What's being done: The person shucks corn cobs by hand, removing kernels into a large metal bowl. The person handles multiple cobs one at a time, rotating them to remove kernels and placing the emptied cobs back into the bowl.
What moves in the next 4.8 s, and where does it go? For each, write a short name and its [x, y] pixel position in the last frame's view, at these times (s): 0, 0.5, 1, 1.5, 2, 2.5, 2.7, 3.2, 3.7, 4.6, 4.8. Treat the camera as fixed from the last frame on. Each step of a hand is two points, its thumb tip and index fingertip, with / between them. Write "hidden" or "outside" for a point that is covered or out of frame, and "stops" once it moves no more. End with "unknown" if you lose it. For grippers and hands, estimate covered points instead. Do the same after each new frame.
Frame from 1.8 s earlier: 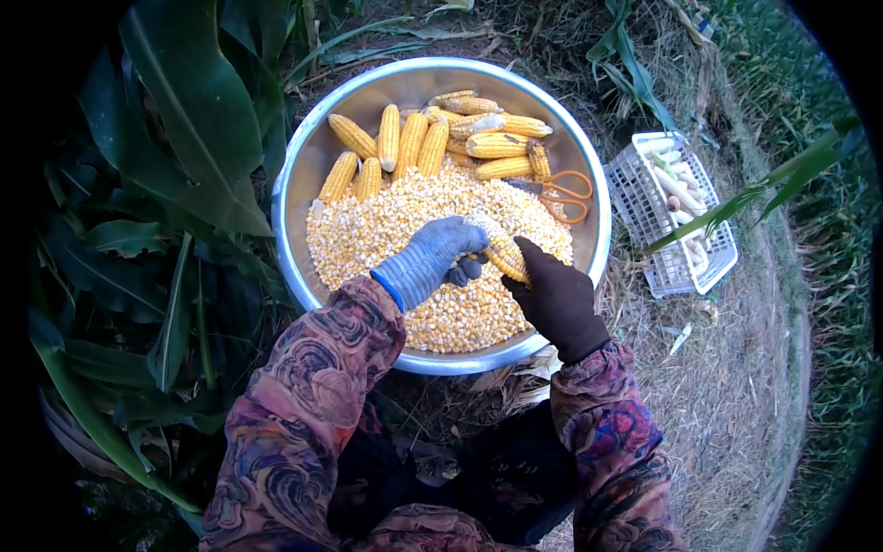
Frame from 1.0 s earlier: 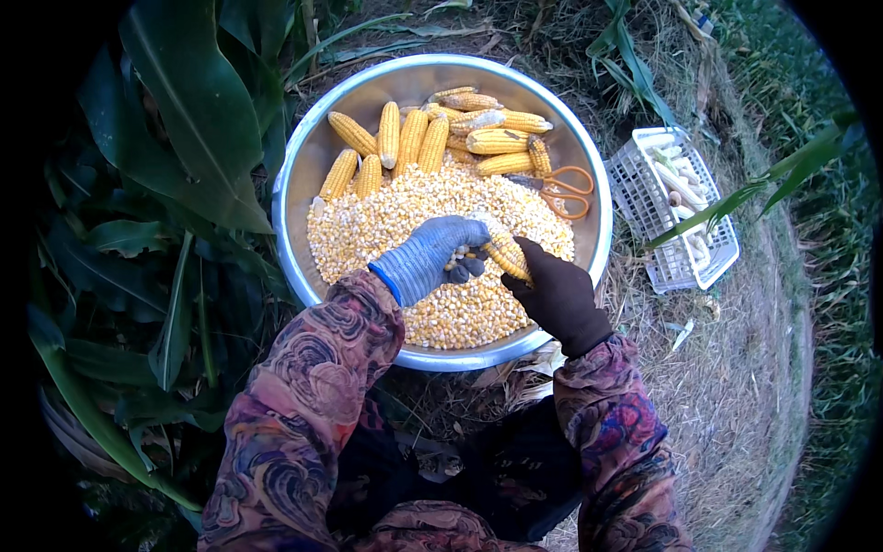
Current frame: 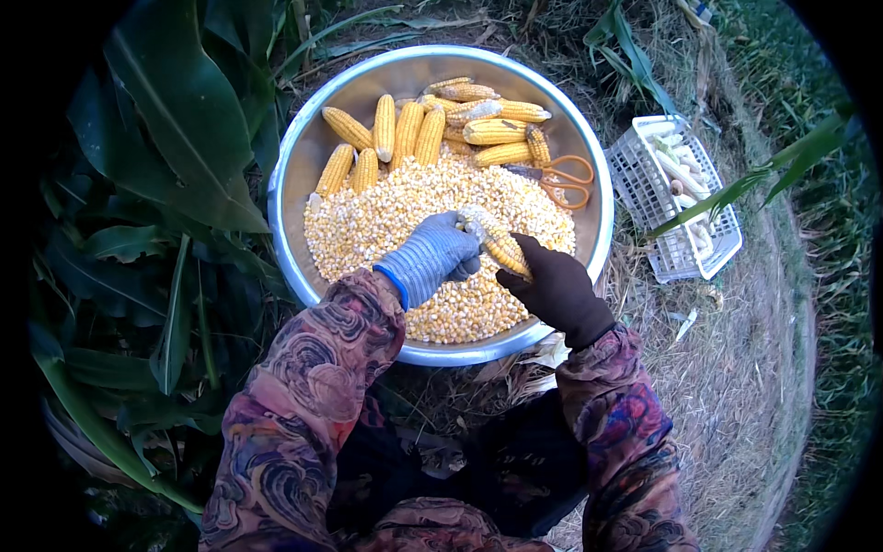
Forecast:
partly shelled corn cob: [498, 243] [518, 224] [497, 230] [497, 230] [494, 232] [493, 232] [494, 231] [500, 229] [497, 226] [523, 240] [530, 234]
left hand: [485, 242]/[486, 242] [484, 238]/[473, 209] [491, 231]/[491, 242] [499, 235]/[493, 248] [499, 249]/[496, 256] [504, 255]/[497, 262] [496, 251]/[498, 254] [496, 247]/[498, 252] [500, 247]/[502, 254] [470, 215]/[490, 221] [474, 207]/[482, 206]
right hand: [509, 276]/[519, 235] [514, 259]/[533, 221] [498, 267]/[516, 223] [496, 265]/[516, 226] [495, 270]/[511, 228] [498, 272]/[510, 232] [499, 273]/[509, 231] [502, 271]/[515, 230] [509, 267]/[520, 223] [522, 239]/[510, 243] [543, 227]/[516, 235]

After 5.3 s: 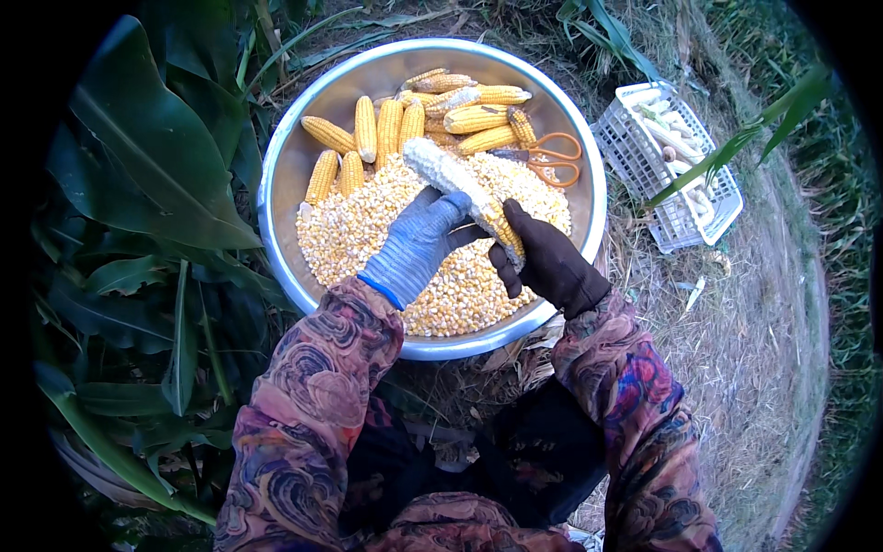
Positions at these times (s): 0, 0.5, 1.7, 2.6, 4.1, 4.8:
partly shelled corn cob: [468, 197] [502, 226] hidden hidden hidden hidden
full yellow corn cob: hidden hidden [305, 217] hidden [454, 199] [464, 210]
left hand: [459, 194]/[469, 184] [473, 250]/[463, 248] [358, 209]/[332, 212] [318, 216]/[308, 210] [460, 239]/[467, 246] [444, 211]/[456, 206]
right hand: [512, 201]/[483, 233] [518, 211]/[511, 235] [474, 319]/[472, 292] [471, 322]/[465, 290] [472, 225]/[467, 213] [488, 223]/[480, 246]

